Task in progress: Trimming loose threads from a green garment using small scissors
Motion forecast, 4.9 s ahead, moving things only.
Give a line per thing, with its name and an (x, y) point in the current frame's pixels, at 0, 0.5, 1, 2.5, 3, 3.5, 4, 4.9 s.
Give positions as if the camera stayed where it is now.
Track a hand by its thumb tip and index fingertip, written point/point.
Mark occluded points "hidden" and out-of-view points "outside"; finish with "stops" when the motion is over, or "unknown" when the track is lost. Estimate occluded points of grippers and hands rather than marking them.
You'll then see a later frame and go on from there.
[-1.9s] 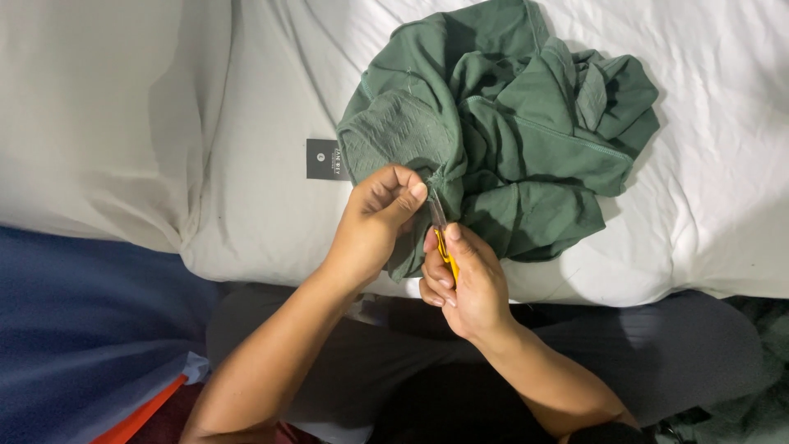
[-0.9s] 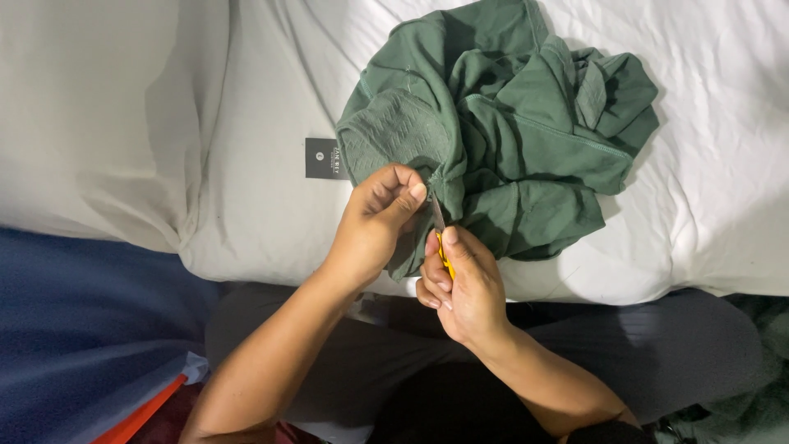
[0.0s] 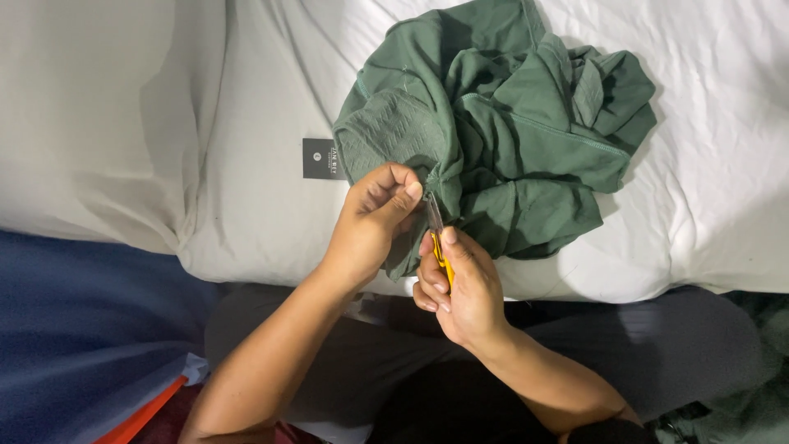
green garment: (489, 132) (490, 133) (490, 133) (500, 131) (500, 131) (512, 133) (514, 131) (503, 130)
yellow-handled thread snips: (439, 242) (441, 239) (440, 238) (520, 235) (554, 250) (517, 188) (531, 177) (548, 180)
left hand: (416, 182)/(421, 192) (417, 184)/(422, 194) (418, 184)/(422, 195) (474, 245)/(469, 247) (450, 201)/(432, 171) (475, 210)/(457, 182) (490, 209)/(476, 177) (472, 191)/(482, 176)
right hand: (451, 230)/(423, 250) (454, 229)/(425, 248) (452, 228)/(424, 247) (471, 251)/(482, 215) (512, 243)/(505, 261) (485, 195)/(489, 191) (491, 184)/(498, 179) (497, 182)/(507, 174)

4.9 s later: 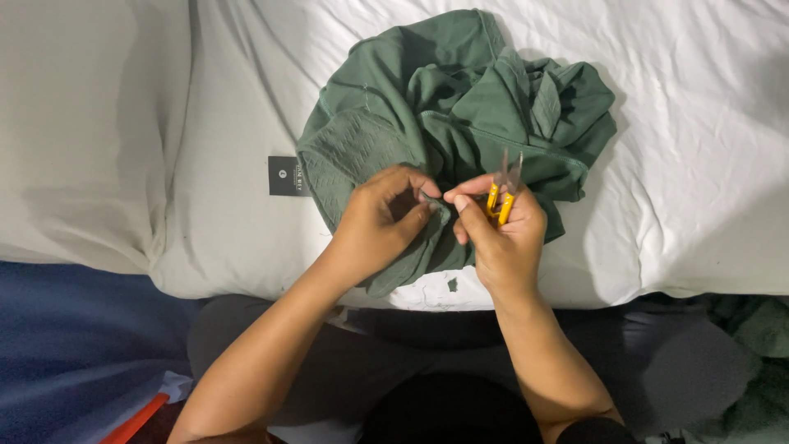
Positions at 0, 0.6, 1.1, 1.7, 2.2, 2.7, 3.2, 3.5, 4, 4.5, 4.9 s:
green garment: (454, 146) (448, 145) (445, 148) (446, 149) (435, 141) (438, 124) (434, 111) (440, 117) (436, 109) stops
yellow-handled thread snips: (503, 192) (500, 190) (506, 180) (444, 216) (463, 125) (431, 72) (450, 67) (469, 65) (450, 91) (456, 84) (450, 88)
left hand: (429, 204)/(437, 190) (430, 192)/(433, 190) (443, 197)/(437, 190) (410, 163)/(414, 162) (417, 157)/(417, 123) (382, 95)/(377, 74) (372, 87)/(376, 91) (385, 135)/(387, 162) (408, 114)/(392, 57) (398, 113)/(400, 108) (396, 113)/(402, 111)
right hand: (455, 195)/(465, 186) (462, 194)/(467, 185) (462, 176)/(473, 169) (455, 204)/(418, 210) (418, 151)/(436, 131) (393, 104)/(409, 78) (410, 99)/(430, 75) (430, 92)/(444, 73) (424, 129)/(431, 107) (430, 84)/(426, 98) (423, 89)/(426, 95)

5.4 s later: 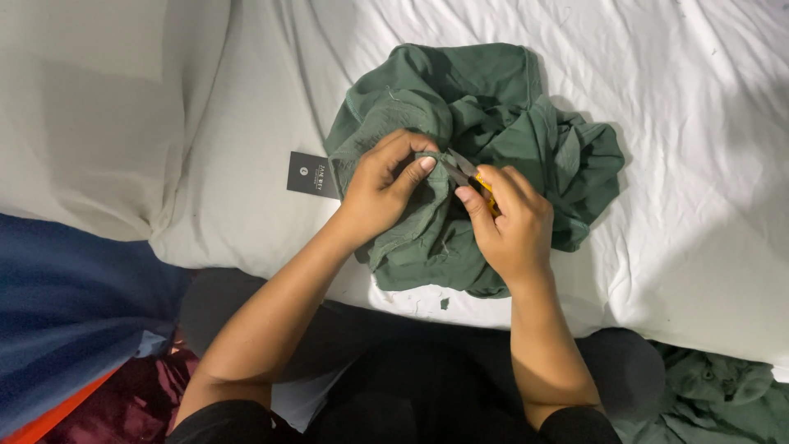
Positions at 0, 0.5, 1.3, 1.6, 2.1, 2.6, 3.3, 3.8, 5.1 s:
yellow-handled thread snips: (477, 181) (474, 178) (475, 182) (478, 180) (490, 155) (481, 170) (510, 189) (488, 197) (474, 192)
left hand: (433, 157)/(439, 151) (434, 158)/(445, 148) (436, 159)/(446, 151) (436, 158)/(443, 147) (426, 160)/(424, 142) (445, 182)/(438, 161) (437, 184)/(434, 147) (437, 190)/(427, 146) (451, 186)/(439, 174)
right hand: (460, 186)/(476, 172) (461, 185)/(471, 173) (466, 185)/(472, 179) (471, 181)/(475, 177) (471, 163)/(471, 162) (463, 172)/(459, 166) (489, 179)/(484, 185) (448, 181)/(474, 162) (441, 178)/(457, 171)

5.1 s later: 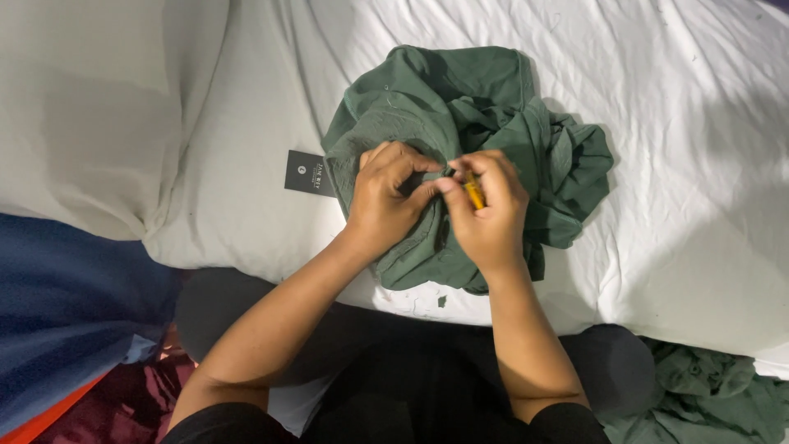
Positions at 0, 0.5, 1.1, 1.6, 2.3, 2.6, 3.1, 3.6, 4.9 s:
yellow-handled thread snips: (472, 187) (496, 184) (462, 199) (461, 199) (465, 201) (477, 192) (476, 168) (468, 174) (464, 227)
left hand: (450, 182)/(437, 170) (441, 176)/(433, 169) (432, 175)/(431, 170) (432, 176)/(430, 171) (430, 177)/(428, 171) (428, 180)/(421, 160) (427, 173)/(416, 150) (444, 174)/(442, 170) (426, 182)/(436, 192)
right hand: (440, 174)/(456, 167) (482, 183)/(475, 180) (452, 207)/(466, 192) (453, 205)/(464, 192) (452, 204)/(470, 190) (470, 198)/(472, 189) (463, 170)/(462, 168) (453, 177)/(451, 174) (477, 214)/(438, 222)

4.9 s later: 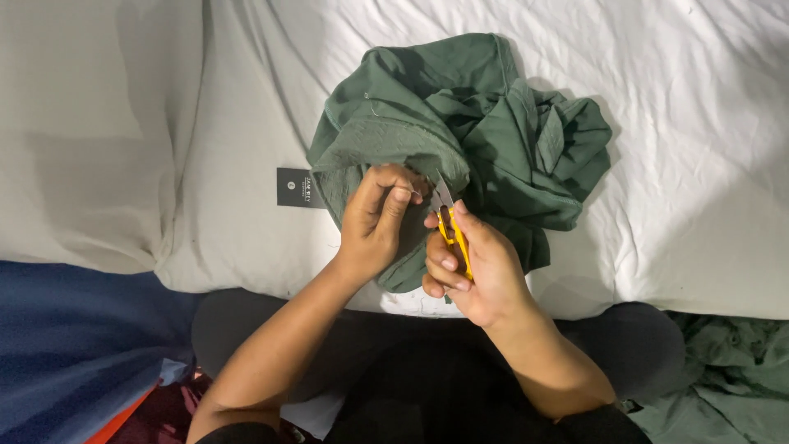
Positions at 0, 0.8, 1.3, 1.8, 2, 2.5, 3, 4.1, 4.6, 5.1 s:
yellow-handled thread snips: (451, 223) (453, 226) (513, 161) (469, 179) (476, 181) (480, 181) (477, 174) (447, 235) (450, 233) (449, 227)
left hand: (402, 184)/(414, 193) (398, 186)/(411, 194) (476, 344)/(452, 316) (413, 178)/(402, 138) (423, 190)/(409, 158) (409, 174)/(400, 168) (437, 193)/(426, 190) (406, 178)/(411, 183) (414, 187)/(417, 192) (419, 191)/(421, 198)
right hand: (462, 209)/(425, 221) (465, 216)/(433, 227) (506, 166)/(498, 158) (448, 188)/(454, 174) (459, 188)/(461, 178) (462, 182)/(463, 170) (451, 177)/(460, 169) (459, 232)/(424, 232) (461, 225)/(429, 227) (458, 218)/(431, 221)

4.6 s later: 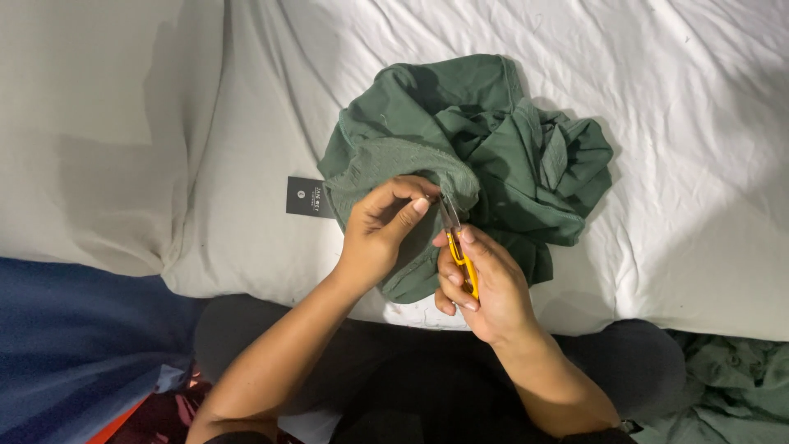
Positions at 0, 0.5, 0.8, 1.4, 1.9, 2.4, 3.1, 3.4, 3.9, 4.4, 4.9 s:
yellow-handled thread snips: (457, 244) (456, 238) (455, 237) (470, 249) (501, 242) (481, 187) (474, 215) (475, 214) (477, 193) (489, 168) (460, 186)
left hand: (425, 199)/(428, 203) (429, 203)/(431, 209) (427, 202)/(429, 209) (422, 200)/(425, 206) (448, 263)/(439, 273) (381, 184)/(387, 143) (411, 189)/(409, 172) (421, 197)/(405, 175) (422, 199)/(405, 185) (410, 188)/(396, 187) (419, 197)/(401, 194)
right hand: (468, 237)/(436, 238) (466, 230)/(439, 232) (463, 230)/(440, 234) (482, 239)/(449, 243) (516, 232)/(480, 228) (456, 192)/(460, 178) (445, 215)/(458, 211) (444, 203)/(455, 201) (452, 175)/(458, 183) (470, 166)/(463, 176) (435, 178)/(438, 175)

